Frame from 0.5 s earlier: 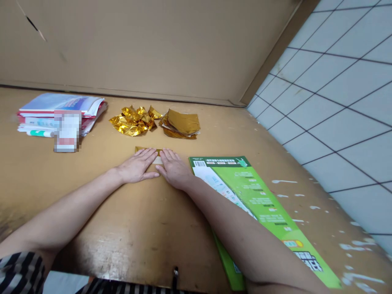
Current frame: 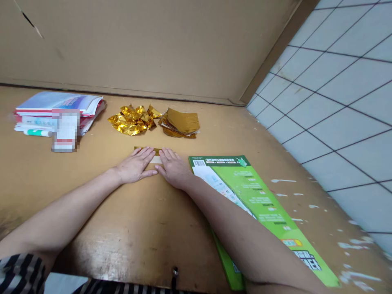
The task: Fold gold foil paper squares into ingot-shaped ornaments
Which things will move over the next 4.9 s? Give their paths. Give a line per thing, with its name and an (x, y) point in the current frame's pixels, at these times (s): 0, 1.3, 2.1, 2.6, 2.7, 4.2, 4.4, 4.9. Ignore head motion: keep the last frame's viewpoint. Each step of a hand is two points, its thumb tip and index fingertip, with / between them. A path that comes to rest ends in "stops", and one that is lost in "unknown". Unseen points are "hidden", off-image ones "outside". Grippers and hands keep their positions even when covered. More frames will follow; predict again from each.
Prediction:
left hand: (157, 172)/(155, 153) (150, 170)/(149, 152) (146, 163)/(146, 151) (141, 159)/(145, 155) (141, 159)/(145, 156) (142, 156)/(142, 154) (142, 152)/(143, 154) (145, 159)/(142, 156)
right hand: (154, 164)/(157, 151) (148, 165)/(153, 151) (156, 162)/(160, 150) (161, 162)/(162, 153) (161, 162)/(162, 154) (167, 154)/(165, 155) (170, 149)/(165, 155) (167, 153)/(163, 154)

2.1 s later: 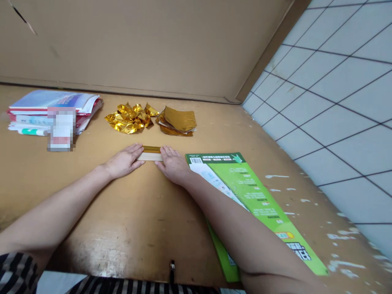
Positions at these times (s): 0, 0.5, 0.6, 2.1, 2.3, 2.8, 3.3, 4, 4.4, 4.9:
left hand: (144, 161)/(144, 149) (139, 157)/(143, 153) (138, 157)/(143, 154) (140, 154)/(140, 152) (140, 150)/(140, 152) (143, 157)/(140, 155) (136, 151)/(140, 151) (147, 159)/(143, 163) (138, 151)/(139, 154) (139, 159)/(143, 161)
right hand: (154, 160)/(158, 148) (158, 160)/(160, 151) (159, 160)/(159, 152) (164, 152)/(162, 153) (167, 146)/(163, 153) (165, 150)/(161, 152) (160, 158)/(161, 157) (154, 162)/(153, 161) (141, 174)/(142, 166) (142, 176)/(138, 158)

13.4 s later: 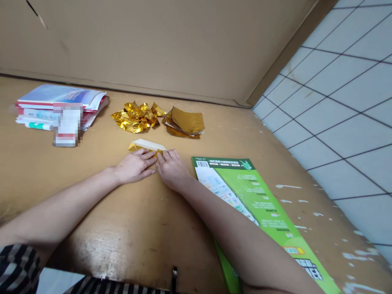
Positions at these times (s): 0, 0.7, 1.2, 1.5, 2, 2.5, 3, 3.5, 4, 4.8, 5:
left hand: (155, 170)/(158, 159) (128, 152)/(139, 151) (131, 148)/(138, 150) (135, 146)/(139, 143) (138, 146)/(140, 140) (140, 149)/(141, 150) (140, 151)/(141, 150) (140, 151)/(142, 152) (140, 151)/(137, 150) (141, 151)/(144, 150) (141, 151)/(145, 151)

